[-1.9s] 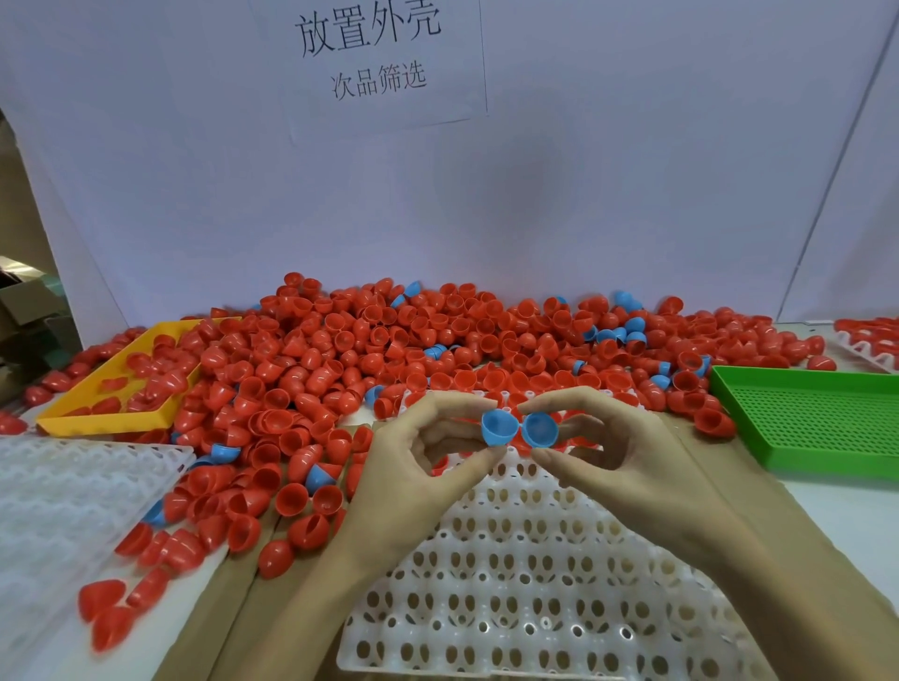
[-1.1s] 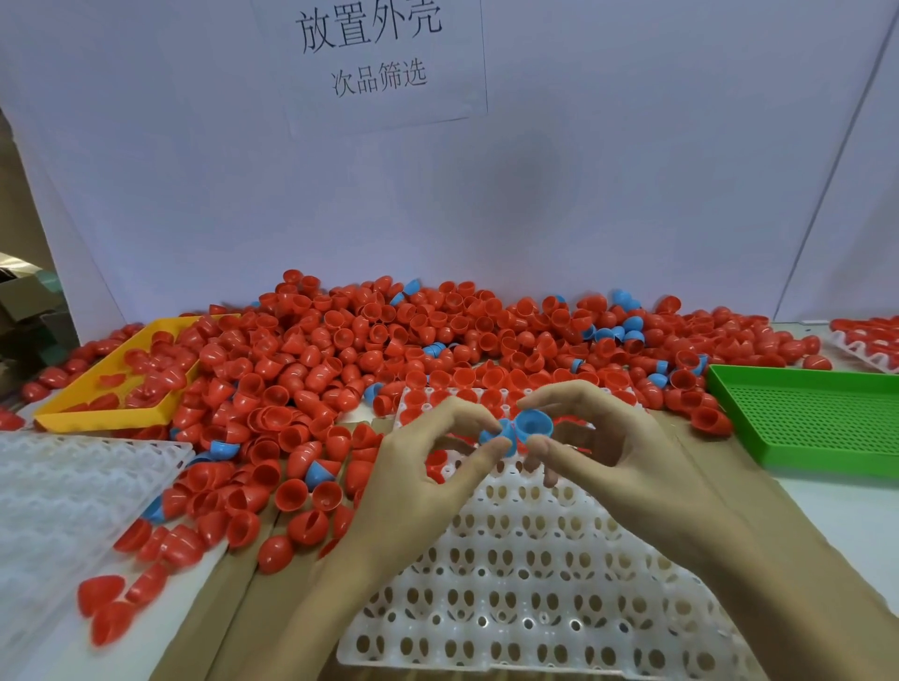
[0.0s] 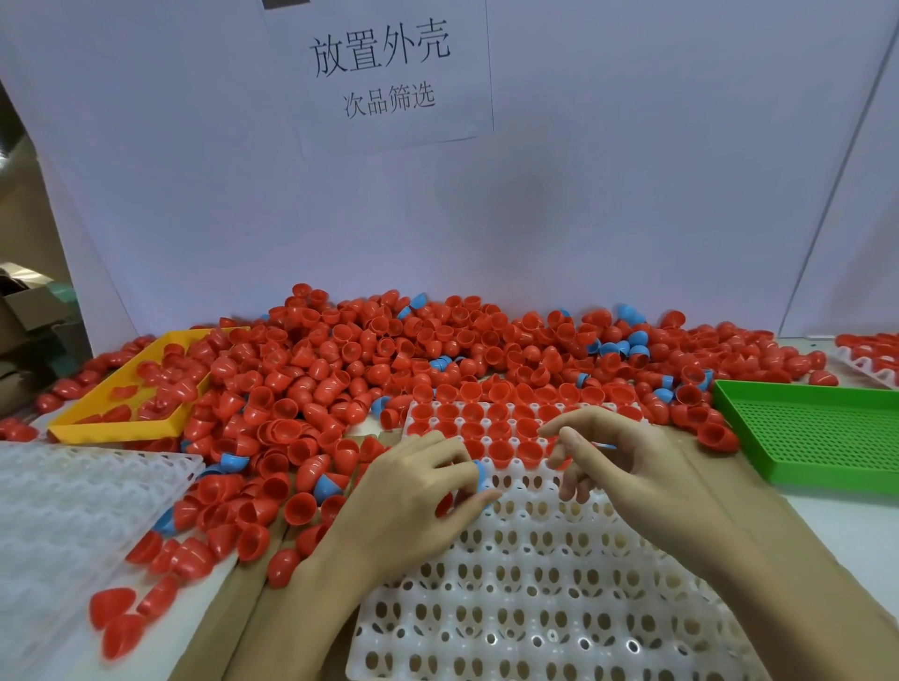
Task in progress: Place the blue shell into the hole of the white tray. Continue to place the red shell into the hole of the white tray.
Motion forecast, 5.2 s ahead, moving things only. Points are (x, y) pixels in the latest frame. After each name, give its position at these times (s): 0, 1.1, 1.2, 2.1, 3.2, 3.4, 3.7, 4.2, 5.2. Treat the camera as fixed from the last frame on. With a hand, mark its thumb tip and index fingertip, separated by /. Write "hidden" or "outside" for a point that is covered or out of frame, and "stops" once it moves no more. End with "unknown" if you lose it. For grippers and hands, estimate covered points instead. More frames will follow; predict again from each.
blue hinged plastic shell: (480, 476) (470, 498) (472, 511) (486, 481) stops
red hinged plastic shell: hidden hidden hidden hidden (536, 442) (535, 445) (531, 440) (531, 461) (517, 458)
left hand: (495, 482)/(464, 499) (495, 500)/(479, 489) (496, 487)/(481, 484) (350, 367)/(352, 355) (538, 469)/(524, 429) (539, 466)/(520, 413) (525, 455)/(513, 427) (517, 438)/(522, 469) (514, 459)/(509, 446)
right hand: (566, 438)/(545, 437) (563, 447)/(546, 452) (560, 449)/(545, 454) (565, 435)/(547, 444) (550, 458)/(541, 419) (547, 467)/(541, 421) (546, 462)/(545, 421) (548, 445)/(535, 448) (573, 450)/(537, 438)

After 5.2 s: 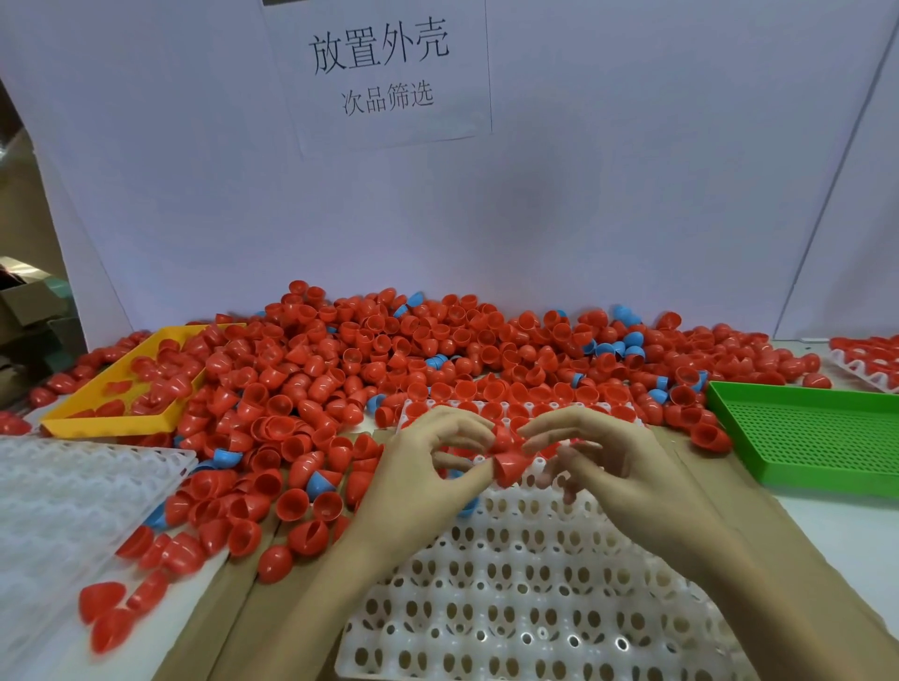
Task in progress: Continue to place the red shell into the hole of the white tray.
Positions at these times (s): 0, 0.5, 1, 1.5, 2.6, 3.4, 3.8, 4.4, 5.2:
red hinged plastic shell: (510, 456) (498, 489) (498, 491) (496, 477) stops
left hand: (507, 457)/(502, 444) (508, 483)/(508, 466) (508, 499)/(510, 472) (430, 432)/(432, 414) (481, 341)/(496, 314) (508, 440)/(520, 402) (498, 438)/(512, 393) (476, 391)/(483, 392) (545, 455)/(524, 408)
right hand: (566, 449)/(530, 436) (588, 435)/(558, 424) (582, 439)/(549, 436) (577, 448)/(547, 453) (564, 432)/(541, 439) (563, 427)/(541, 427) (525, 451)/(520, 424) (541, 424)/(525, 420) (550, 416)/(530, 436)

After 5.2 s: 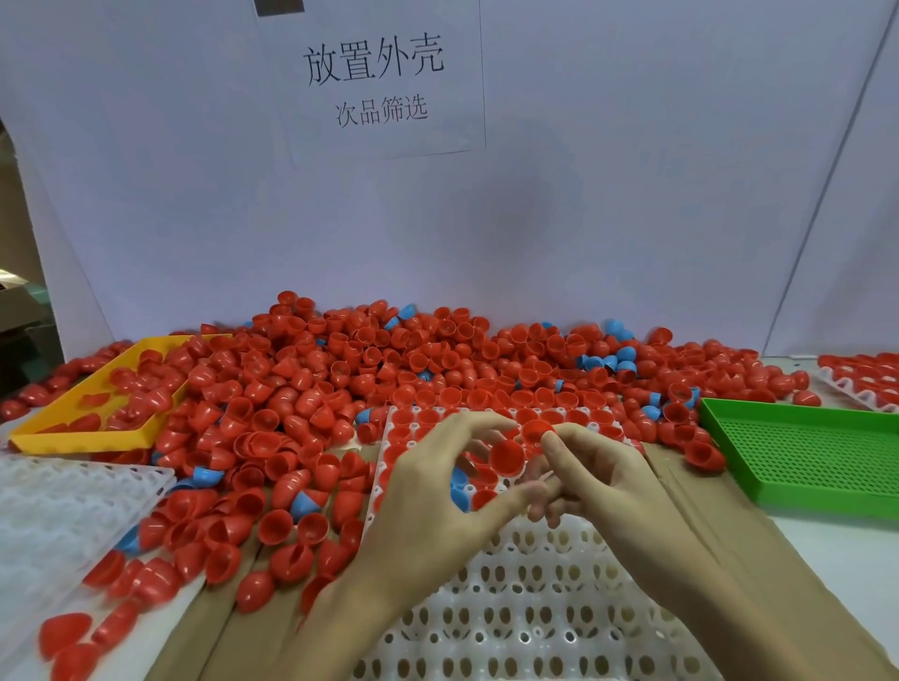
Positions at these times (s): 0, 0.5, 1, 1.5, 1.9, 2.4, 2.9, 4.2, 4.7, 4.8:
red hinged plastic shell: (521, 448) (512, 451) (517, 451) (526, 473) (544, 463) (511, 455) (519, 466) (517, 494) stops
red hinged plastic shell: hidden hidden hidden hidden hidden hidden hidden hidden (441, 426) (455, 443)
left hand: (540, 478)/(518, 428) (507, 466)/(493, 422) (497, 443)/(506, 437) (501, 432)/(516, 521) (527, 454)/(538, 462) (498, 428)/(517, 448) (476, 417)/(506, 443) (373, 456)/(364, 460) (446, 434)/(436, 428) (467, 455)/(458, 444)
right hand: (545, 436)/(524, 457) (535, 459)/(514, 423) (544, 441)/(516, 429) (549, 428)/(523, 492) (577, 415)/(549, 495) (534, 464)/(513, 449) (537, 474)/(521, 461) (532, 487)/(512, 488) (528, 477)/(513, 455) (522, 476)/(512, 443)

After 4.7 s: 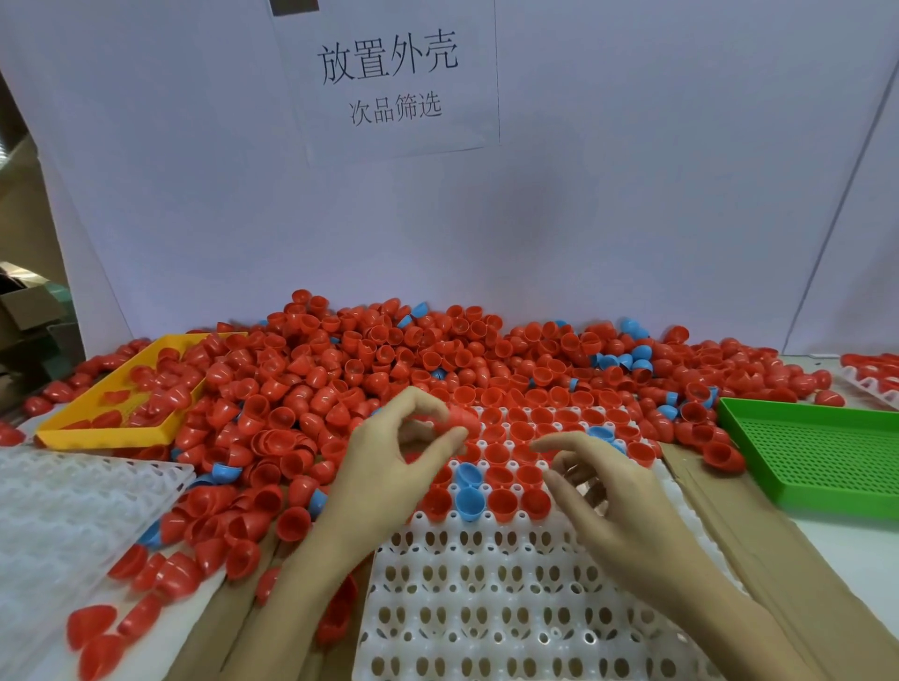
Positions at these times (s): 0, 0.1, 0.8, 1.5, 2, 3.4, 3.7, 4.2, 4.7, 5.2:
red hinged plastic shell: (458, 424) (471, 442) hidden hidden hidden hidden hidden hidden hidden hidden
red hinged plastic shell: hidden hidden hidden hidden (352, 438) (536, 443) (534, 458) (553, 469) (571, 491) (571, 495)
left hand: (462, 432)/(453, 426) (484, 454)/(475, 443) (368, 456)/(366, 449) (356, 443)/(349, 425) (360, 445)/(362, 435) (521, 459)/(507, 404) (518, 451)/(520, 425) (516, 451)/(522, 428) (483, 442)/(497, 446) (383, 420)/(387, 403)
right hand: (545, 477)/(530, 455) (540, 475)/(530, 442) (554, 475)/(534, 455) (555, 474)/(533, 461) (555, 476)/(534, 469) (539, 478)/(537, 430) (563, 450)/(539, 422) (566, 469)/(556, 454) (576, 476)/(560, 467) (571, 494)/(556, 485)

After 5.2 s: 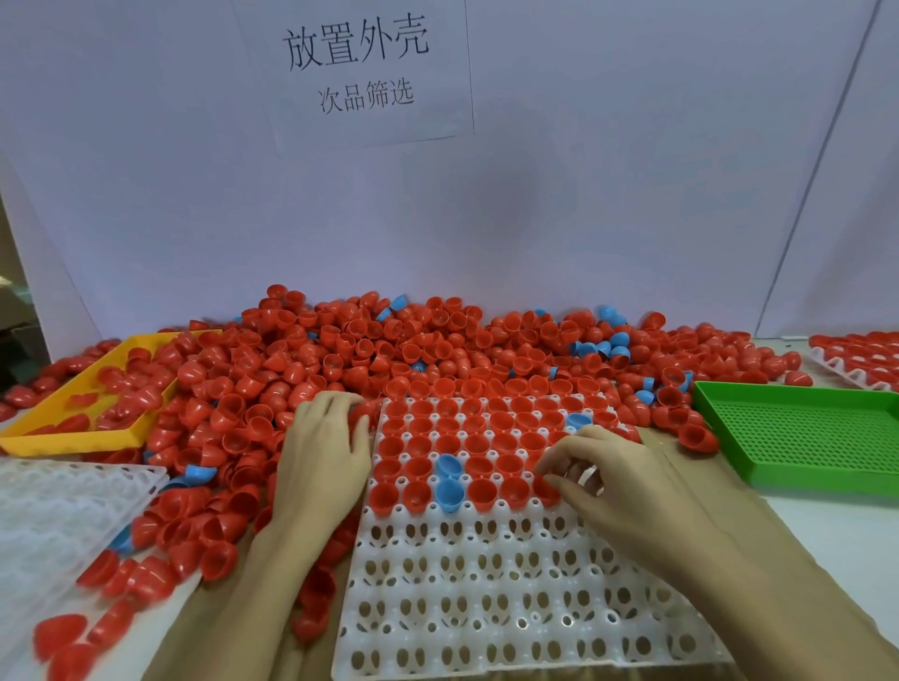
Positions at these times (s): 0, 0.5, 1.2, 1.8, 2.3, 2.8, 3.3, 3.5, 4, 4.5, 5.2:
red hinged plastic shell: hidden hidden (508, 439) (507, 431) (510, 452) (525, 448) (506, 468) (554, 430) (578, 479) stops
left hand: (361, 414)/(365, 397) (374, 408)/(367, 370) (496, 458)/(488, 390) (500, 450)/(488, 386) (489, 426)/(504, 426) (516, 451)/(512, 437) (482, 415)/(506, 464) (458, 396)/(498, 432) (418, 395)/(444, 437) (529, 520)/(515, 457) (424, 358)/(414, 376)
right hand: (549, 481)/(534, 473) (556, 457)/(534, 456) (524, 464)/(514, 420) (531, 462)/(513, 417) (546, 430)/(520, 437) (550, 421)/(529, 447) (526, 474)/(504, 449) (564, 440)/(548, 428) (579, 455)/(564, 454) (563, 464)/(557, 463) (567, 443)/(567, 407)

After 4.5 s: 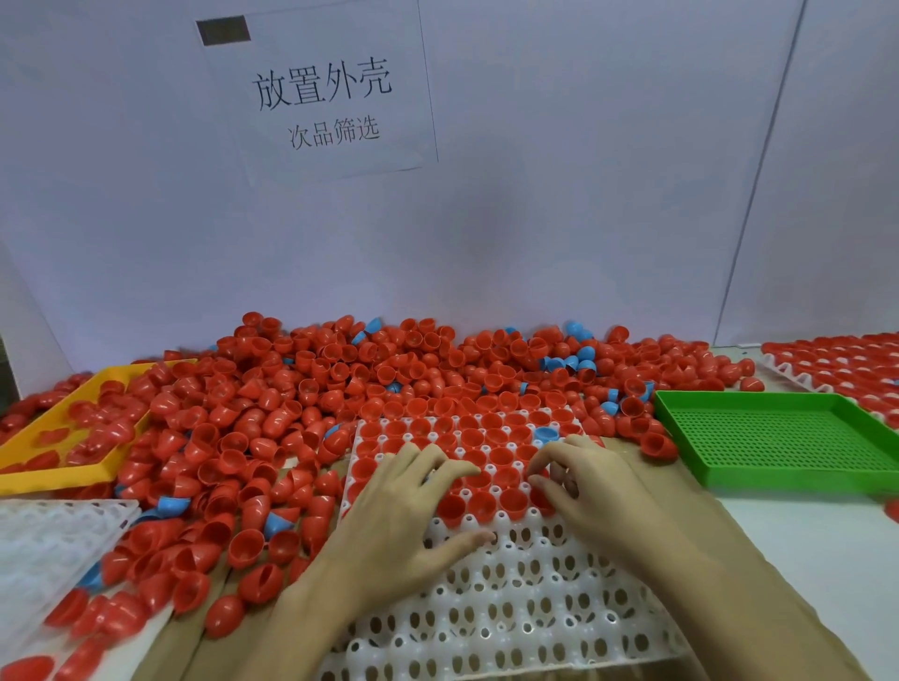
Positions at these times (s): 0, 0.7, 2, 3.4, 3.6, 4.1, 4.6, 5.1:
red hinged plastic shell: hidden hidden (466, 472) (492, 457) (564, 452) (569, 484) (566, 481) hidden
left hand: (494, 532)/(482, 472) (398, 379)/(389, 397) (464, 491)/(454, 448) (433, 442)/(480, 481) (424, 445)/(462, 484) (420, 444)/(455, 489) (453, 477)/(471, 520) (396, 356)/(398, 356)
right hand: (529, 477)/(523, 476) (531, 456)/(531, 421) (481, 498)/(474, 462) (495, 465)/(487, 441) (558, 433)/(572, 436) (556, 454)/(562, 460) (558, 448)/(557, 455) (545, 436)/(537, 435)

